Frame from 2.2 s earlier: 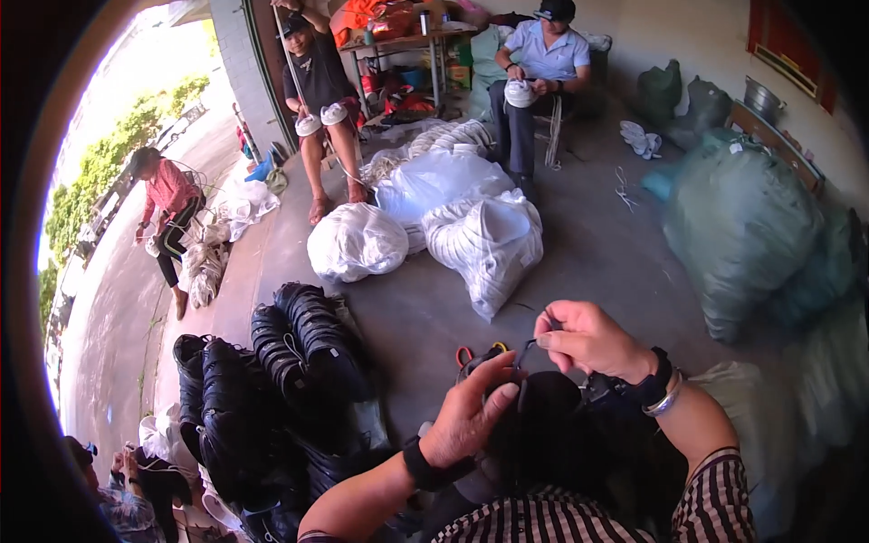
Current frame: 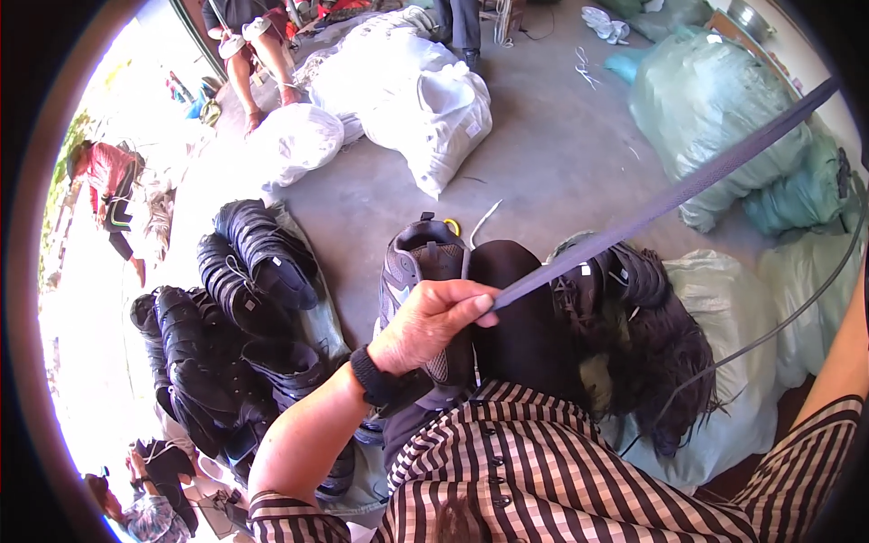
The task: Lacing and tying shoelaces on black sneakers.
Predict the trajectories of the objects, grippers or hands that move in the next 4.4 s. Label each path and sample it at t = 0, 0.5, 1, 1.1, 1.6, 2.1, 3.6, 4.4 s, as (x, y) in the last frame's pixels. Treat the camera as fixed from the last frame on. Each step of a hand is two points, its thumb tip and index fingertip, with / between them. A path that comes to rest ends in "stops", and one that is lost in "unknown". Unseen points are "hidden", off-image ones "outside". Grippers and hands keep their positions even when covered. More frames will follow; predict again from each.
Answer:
black sneaker with a pale logo: (428, 292) (428, 292) (428, 292) (428, 292) (428, 292) (425, 308) stops
dark flat shoelace: (638, 221) (649, 188) (489, 276) (514, 263) (451, 306) (451, 332) stops
left hand: (490, 304)/(505, 300) (504, 288)/(523, 292) (458, 301)/(469, 307) (458, 303)/(470, 309) (432, 333)/(430, 322) (420, 362)/(408, 360) (428, 373)/(421, 364) (416, 360)/(422, 350)

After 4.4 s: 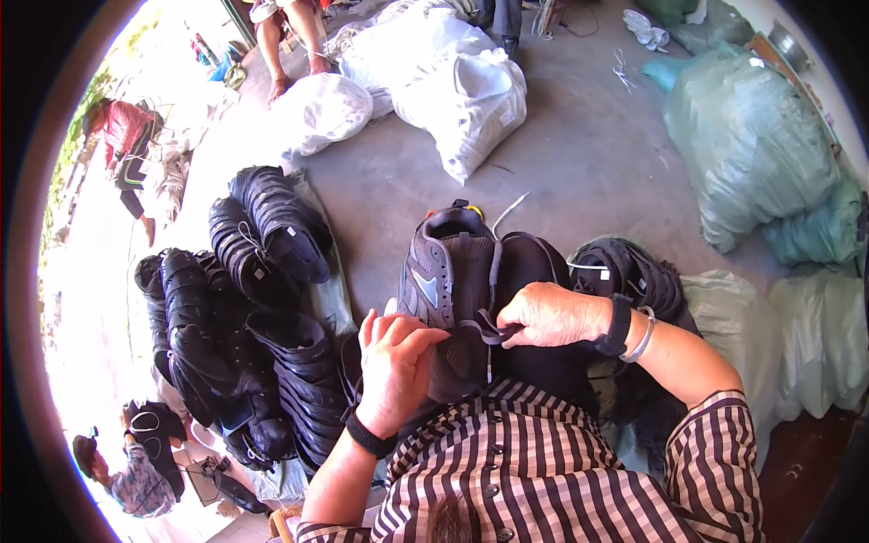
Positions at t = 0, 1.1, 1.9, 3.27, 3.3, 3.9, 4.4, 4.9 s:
dark flat shoelace: (475, 326) (476, 272) (485, 267) (437, 326) (438, 327) (453, 321) stops
left hand: (432, 349)/(440, 339) (460, 358)/(432, 326) (447, 336)/(425, 319) (178, 325)/(181, 337) (180, 333)/(183, 344) (337, 277)/(327, 244) (394, 323)/(398, 344) (415, 317)/(418, 329)
right hand: (506, 345)/(506, 332) (481, 188)/(508, 223) (526, 192)/(556, 236) (690, 301)/(682, 317) (701, 319)/(693, 333) (547, 260)/(541, 242) (493, 323)/(502, 321) (491, 322)/(501, 320)

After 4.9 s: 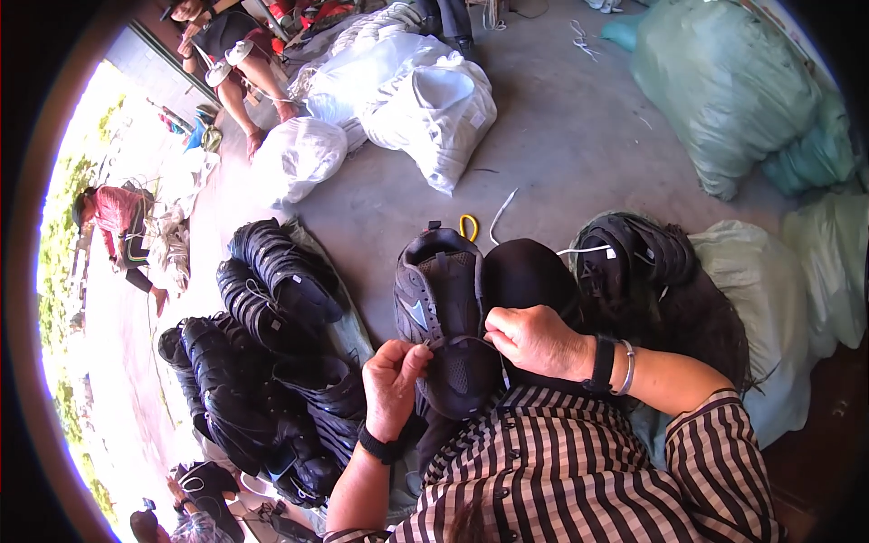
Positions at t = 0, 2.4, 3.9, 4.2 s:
black sneaker with a pale logo: (447, 320) (428, 276) (447, 321) (447, 321)
dark flat shoelace: (459, 339) (441, 297) (428, 325) (443, 329)
left hand: (417, 343)/(422, 354) (430, 295)/(434, 286) (240, 317)/(244, 316) (194, 368)/(198, 363)
right hand: (490, 334)/(500, 329) (477, 330)/(470, 321) (621, 194)/(621, 212) (800, 242)/(797, 245)

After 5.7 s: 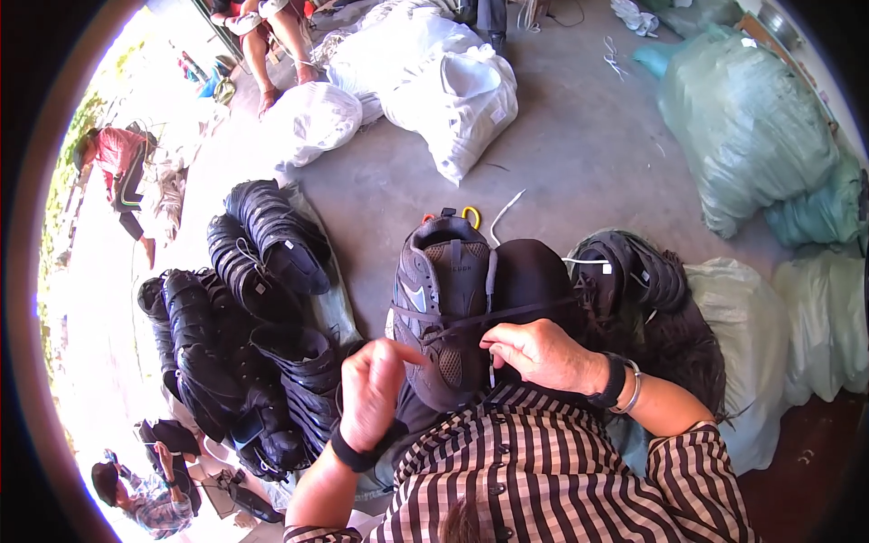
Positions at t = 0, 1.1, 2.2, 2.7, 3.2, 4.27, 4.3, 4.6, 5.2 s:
dark flat shoelace: (455, 326) (483, 308) (452, 318) (451, 319) (398, 308) (470, 352) (471, 352) (457, 349) (452, 346)
left hand: (398, 343)/(419, 349) (441, 337)/(448, 330) (403, 325)/(391, 330) (376, 311)/(369, 316) (193, 278)/(195, 260) (424, 227)/(435, 221) (425, 231)/(437, 225) (415, 227)/(428, 219) (411, 225)/(424, 222)
right hand: (495, 346)/(488, 344) (529, 267)/(526, 269) (495, 358)/(491, 362) (521, 332)/(526, 328) (470, 324)/(464, 319) (508, 367)/(515, 362) (510, 365)/(515, 361) (533, 315)/(521, 309) (492, 294)/(483, 287)

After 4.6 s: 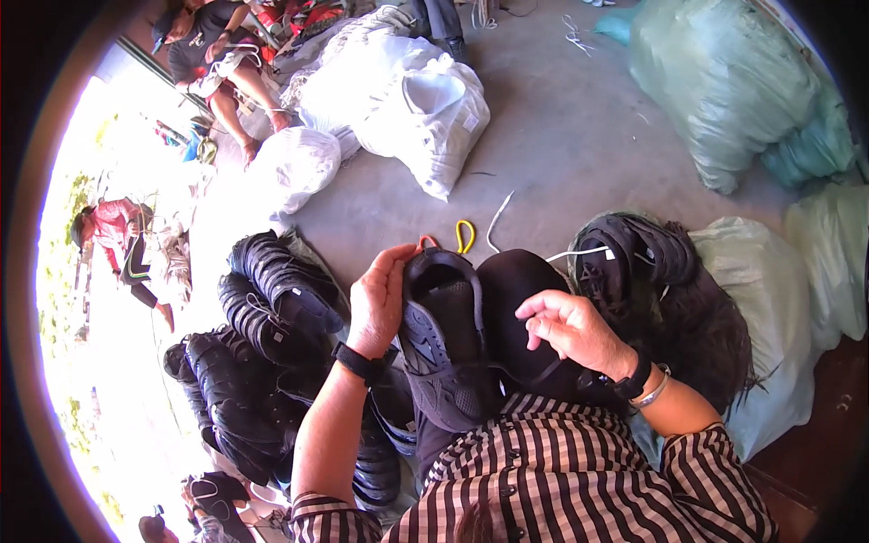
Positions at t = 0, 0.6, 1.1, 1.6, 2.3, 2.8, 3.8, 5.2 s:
black sneaker with a pale logo: (445, 337) (448, 336) (446, 326) (446, 326) (446, 326) (455, 325) (463, 333) (446, 330)
dark flat shoelace: (462, 368) (457, 366) (473, 355) (463, 354) (465, 354) (468, 352) (469, 343) (438, 338)
left hand: (400, 258)/(412, 248) (396, 257)/(409, 251) (404, 334)/(414, 328) (377, 349)/(393, 336) (409, 355)/(415, 356) (432, 349)/(426, 355) (453, 348)/(439, 332) (258, 311)/(272, 298)
right hand: (531, 323)/(518, 319) (486, 310)/(475, 305) (498, 341)/(501, 337) (491, 339)/(497, 336) (489, 334)/(496, 333) (501, 332)/(496, 332) (491, 327)/(496, 316) (684, 168)/(677, 173)

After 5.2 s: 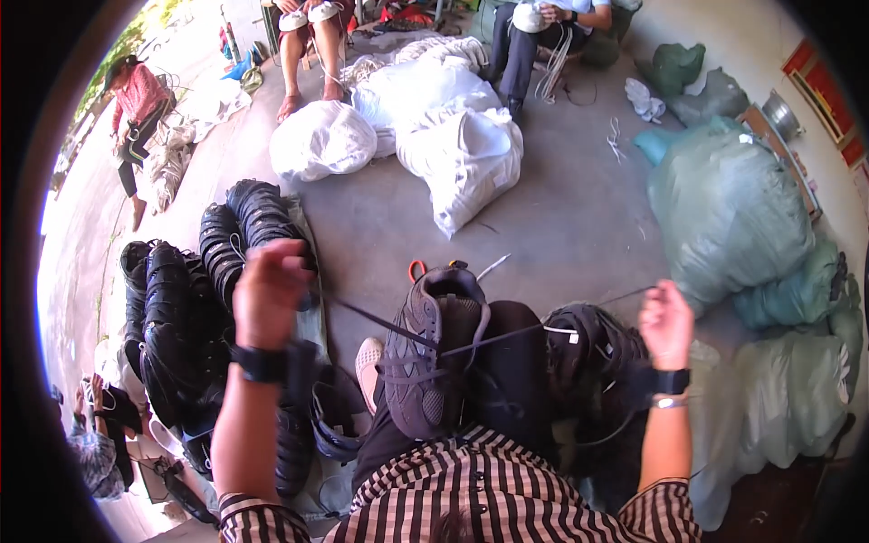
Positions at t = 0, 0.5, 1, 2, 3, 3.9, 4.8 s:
dark flat shoelace: (434, 353) (460, 376) (459, 359) (432, 366) (402, 349) (430, 365) (427, 363)
left hand: (257, 255)/(277, 250) (430, 385)/(428, 371) (404, 376)/(407, 370) (396, 369)/(381, 368) (226, 285)/(235, 280) (384, 376)/(384, 390) (400, 361)/(413, 364)
right hand: (669, 286)/(662, 288) (553, 330)/(545, 339) (504, 357)/(496, 358) (470, 376)/(476, 376) (490, 372)/(488, 366) (475, 367)/(478, 369) (441, 370)/(445, 365)

